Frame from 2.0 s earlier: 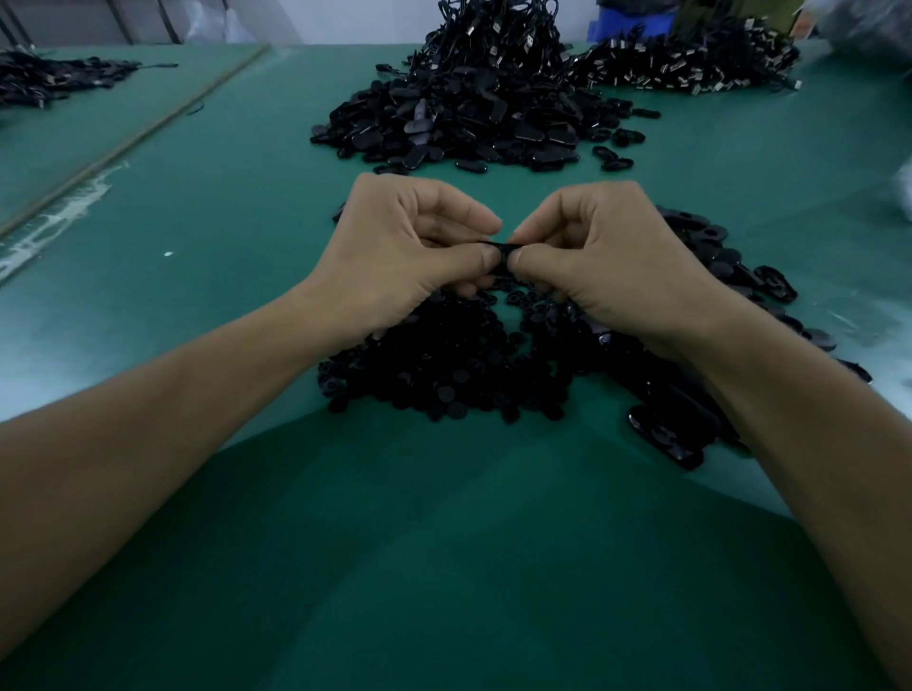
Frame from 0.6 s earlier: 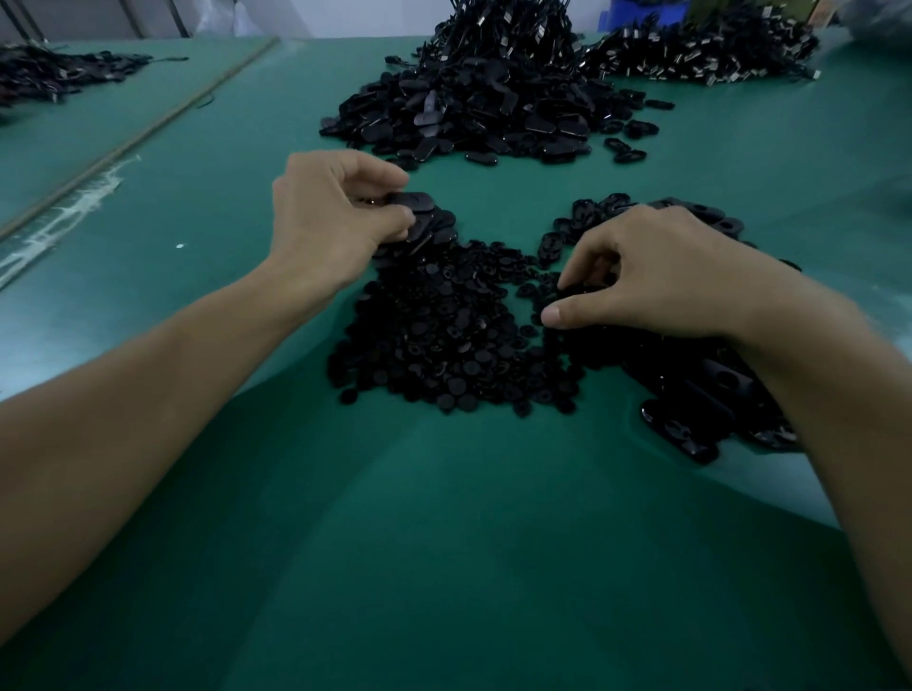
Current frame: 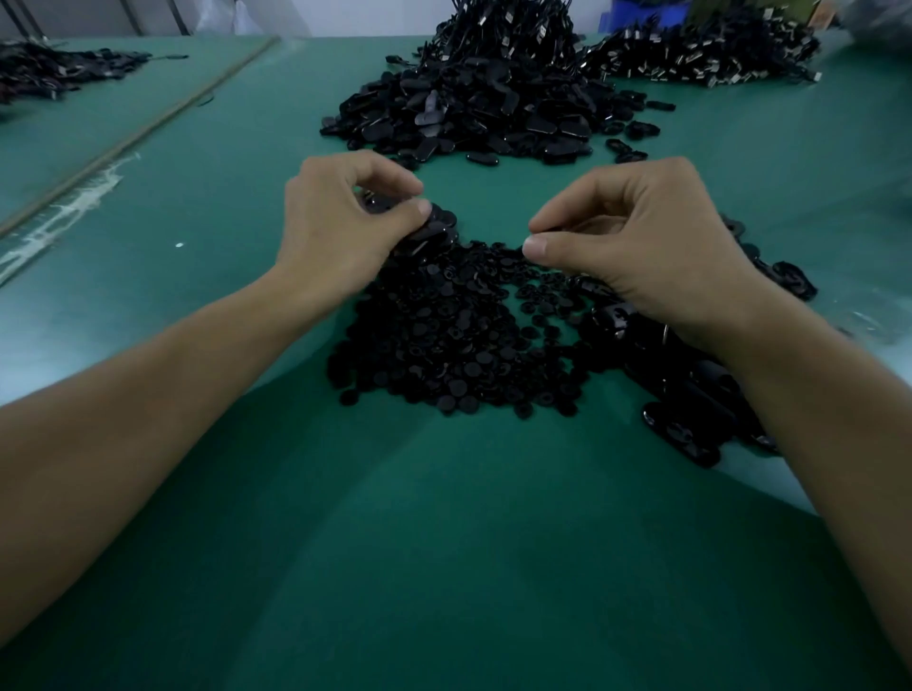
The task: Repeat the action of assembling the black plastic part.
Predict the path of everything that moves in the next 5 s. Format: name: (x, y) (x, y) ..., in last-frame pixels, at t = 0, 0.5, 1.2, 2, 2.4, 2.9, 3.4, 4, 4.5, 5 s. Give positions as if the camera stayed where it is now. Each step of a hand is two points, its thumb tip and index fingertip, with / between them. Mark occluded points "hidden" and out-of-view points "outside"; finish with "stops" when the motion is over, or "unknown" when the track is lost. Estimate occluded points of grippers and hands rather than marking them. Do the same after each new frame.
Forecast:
black oval plastic shell: hidden (514, 225) (490, 223) (486, 229) (490, 230) (509, 228) (508, 230) (491, 239) (495, 239) (506, 241)
left hand: (426, 204)/(420, 194) (504, 241)/(509, 226) (472, 224)/(481, 206) (472, 233)/(476, 219) (474, 235)/(478, 221) (495, 235)/(501, 216) (502, 241)/(512, 220) (488, 244)/(509, 221) (503, 249)/(510, 205) (504, 254)/(501, 215)
right hand: (525, 246)/(537, 236) (528, 242)/(540, 207) (512, 296)/(519, 293) (514, 249)/(519, 247) (511, 255)/(513, 248) (523, 228)/(529, 220) (524, 232)/(520, 230) (520, 242)/(522, 227) (511, 236)/(515, 217) (517, 246)/(521, 233)

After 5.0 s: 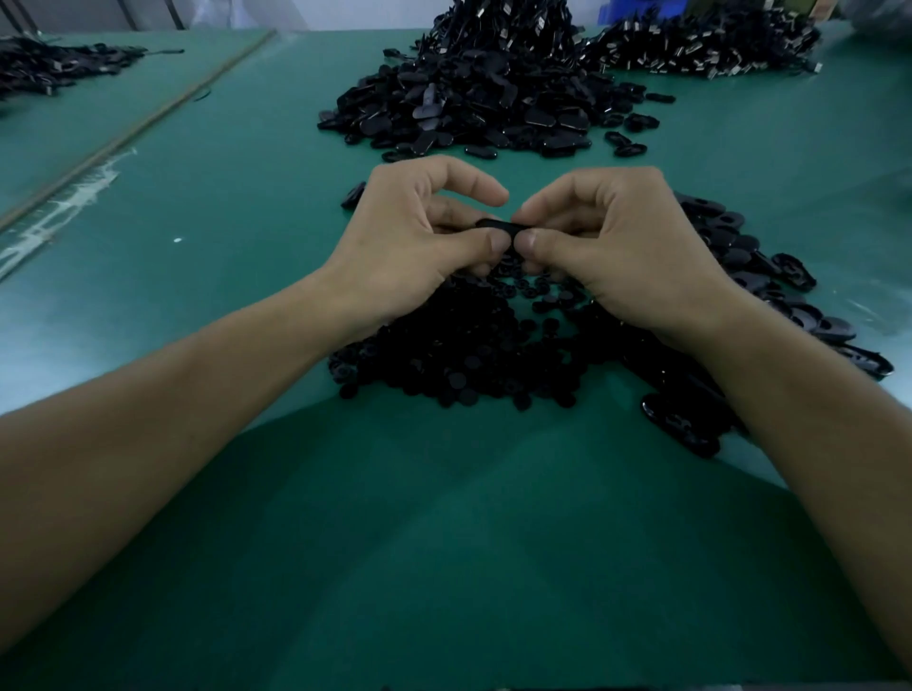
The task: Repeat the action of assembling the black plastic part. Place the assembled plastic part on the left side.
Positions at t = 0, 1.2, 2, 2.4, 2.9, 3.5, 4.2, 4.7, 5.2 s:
black oval plastic shell: (504, 234) (412, 185) (407, 202) hidden hidden hidden hidden hidden hidden
black oval plastic shell: hidden hidden hidden (520, 218) (506, 222) (505, 217) (467, 185) (485, 208) (482, 209)
left hand: (503, 247)/(499, 207) (416, 202)/(409, 176) (401, 201)/(395, 195) (492, 218)/(493, 208) (488, 228)/(492, 209) (486, 219)/(486, 200) (465, 204)/(484, 165) (466, 212)/(481, 192) (467, 215)/(480, 196)
right hand: (516, 238)/(520, 226) (617, 223)/(591, 198) (567, 222)/(543, 217) (546, 217)/(537, 196) (522, 224)/(524, 207) (528, 216)/(526, 205) (514, 279)/(514, 278) (537, 252)/(515, 251) (530, 248)/(513, 247)

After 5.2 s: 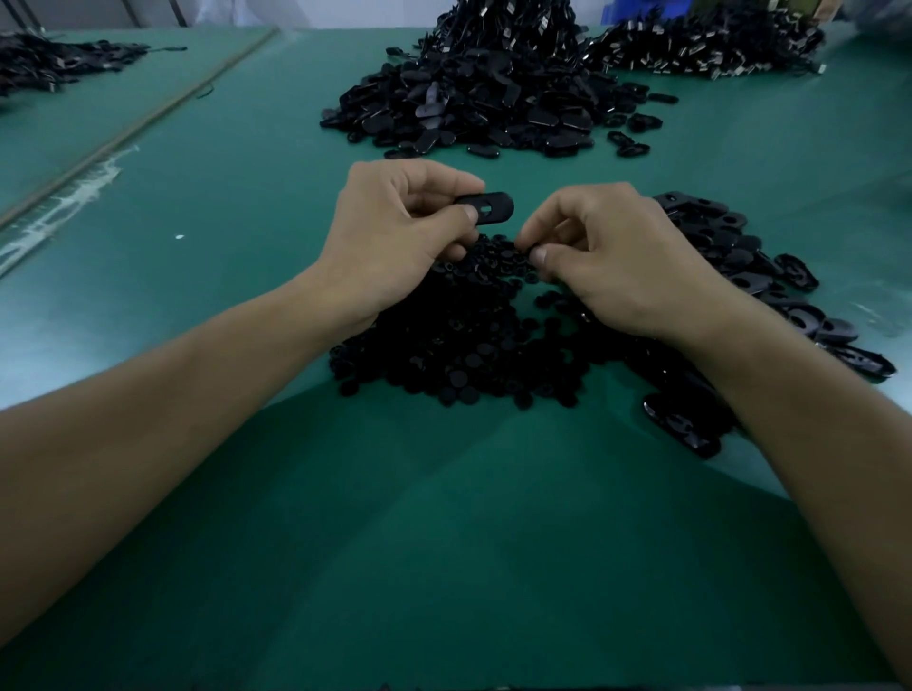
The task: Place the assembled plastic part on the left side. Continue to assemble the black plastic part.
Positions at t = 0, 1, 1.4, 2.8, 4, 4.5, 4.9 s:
black oval plastic shell: (484, 208) (509, 218) (511, 219) (483, 235) (505, 231) stops
left hand: (469, 214)/(482, 194) (495, 227)/(502, 202) (502, 231)/(510, 205) (490, 242)/(501, 219) (504, 241)/(510, 229) (505, 246)/(511, 233) (491, 240)/(497, 229)
right hand: (532, 247)/(515, 246) (531, 218)/(522, 209) (524, 218)/(537, 201) (509, 247)/(523, 238) (518, 236)/(525, 227) (522, 231)/(526, 225) (542, 228)/(520, 221)

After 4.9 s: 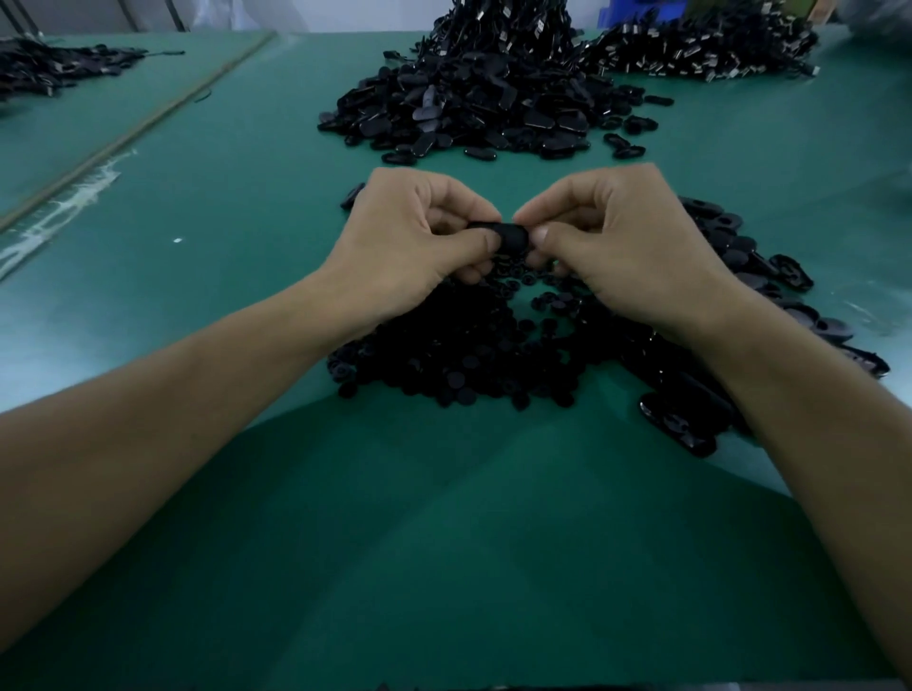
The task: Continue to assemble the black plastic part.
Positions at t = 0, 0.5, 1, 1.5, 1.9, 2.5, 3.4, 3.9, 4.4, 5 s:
black oval plastic shell: (499, 238) (394, 196) (399, 197) hidden hidden hidden hidden hidden hidden hidden
black oval plastic shell: hidden hidden hidden (539, 196) (507, 216) (494, 205) (480, 202) (478, 209) stops
left hand: (488, 242)/(494, 231) (402, 183)/(390, 175) (405, 213)/(398, 211) (480, 187)/(477, 206) (486, 203)/(492, 209) (475, 202)/(478, 186) (468, 212)/(469, 196) (467, 216)/(467, 200) stops
right hand: (538, 229)/(517, 222) (608, 234)/(590, 228) (579, 242)/(567, 239) (545, 191)/(542, 193) (499, 231)/(511, 216) (536, 212)/(523, 207) (516, 243)/(522, 256) (534, 240)/(516, 224) (499, 287)/(498, 295) (509, 249)/(507, 226)

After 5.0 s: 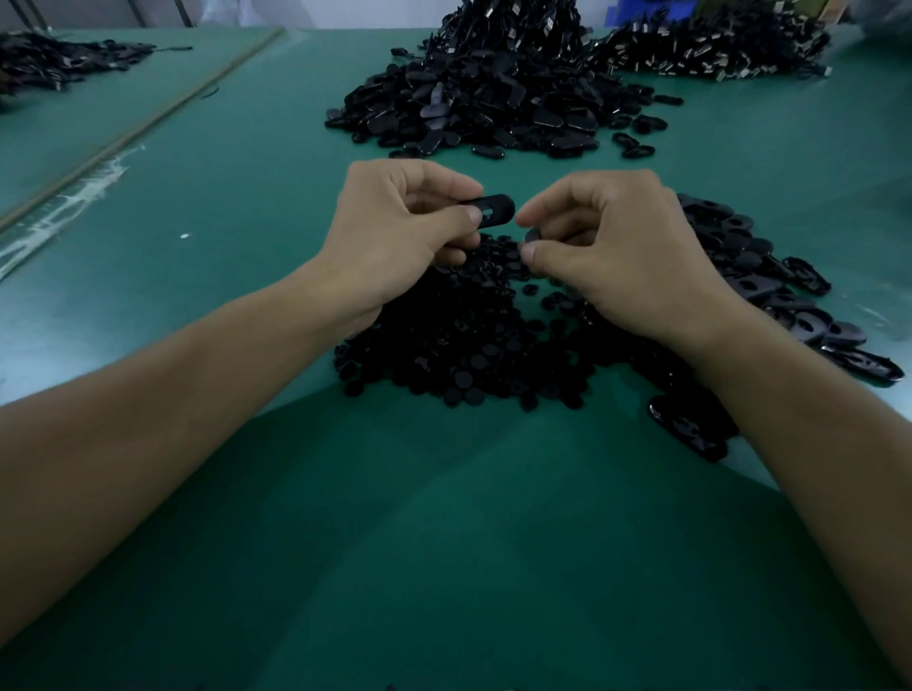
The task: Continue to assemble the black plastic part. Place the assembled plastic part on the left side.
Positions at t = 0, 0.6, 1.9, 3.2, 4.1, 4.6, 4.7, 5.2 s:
black oval plastic shell: (486, 211) (496, 213) (494, 220) (507, 234) (411, 202) (411, 201) (411, 201) hidden
small round black button: (533, 235) (531, 213) hidden hidden hidden hidden hidden hidden
left hand: (476, 218)/(477, 202) (482, 219)/(484, 204) (498, 229)/(508, 206) (511, 244)/(515, 229) (402, 194)/(399, 185) (398, 188)/(393, 183) (405, 185)/(406, 191) (498, 185)/(498, 210)
right hand: (517, 248)/(516, 225) (538, 211)/(518, 185) (532, 228)/(519, 212) (522, 235)/(526, 229) (608, 245)/(601, 240) (658, 240)/(639, 230) (666, 235)/(641, 227) (555, 179)/(519, 178)

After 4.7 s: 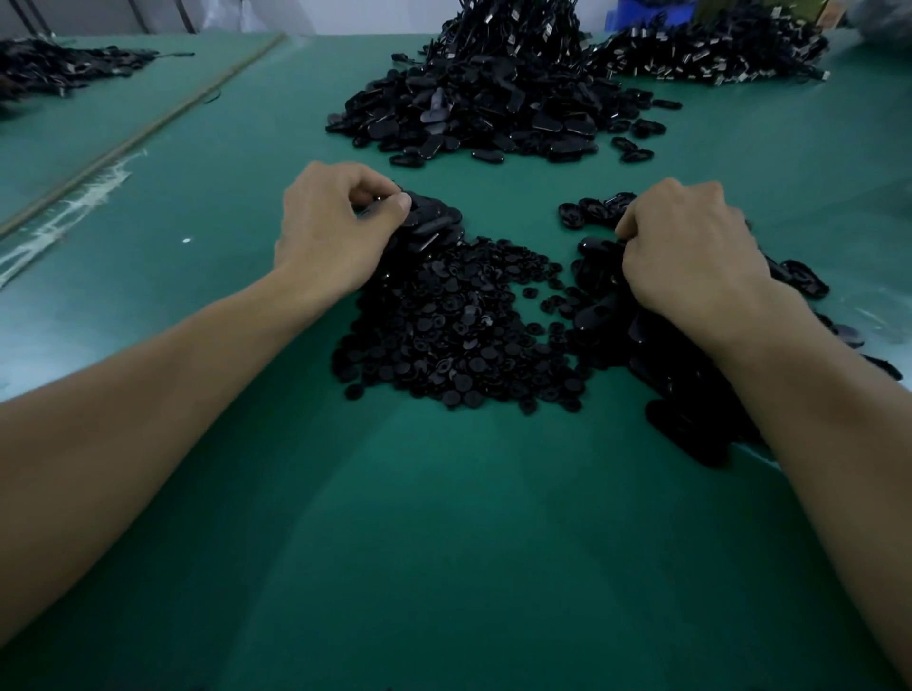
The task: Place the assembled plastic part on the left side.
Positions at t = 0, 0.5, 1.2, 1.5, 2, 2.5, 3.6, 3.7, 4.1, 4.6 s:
black oval plastic shell: hidden (536, 215) (515, 216) (517, 217) (490, 205) (471, 182) (481, 197) (481, 197) (484, 212) (496, 216)
left hand: (405, 190)/(406, 196) (497, 189)/(497, 214) (518, 250)/(508, 206) (492, 220)/(502, 207) (494, 213)/(496, 213) (483, 201)/(490, 204) (471, 215)/(495, 172) (471, 213)/(495, 177) (477, 230)/(489, 204) (487, 234)/(501, 208)
right hand: (665, 238)/(640, 230) (554, 184)/(518, 183) (524, 224)/(527, 200) (535, 215)/(529, 203) (531, 218)/(515, 205) (524, 263)/(520, 264) (521, 271)/(523, 273) (523, 268)/(522, 267) (522, 244)/(520, 233) (519, 216)/(520, 210)

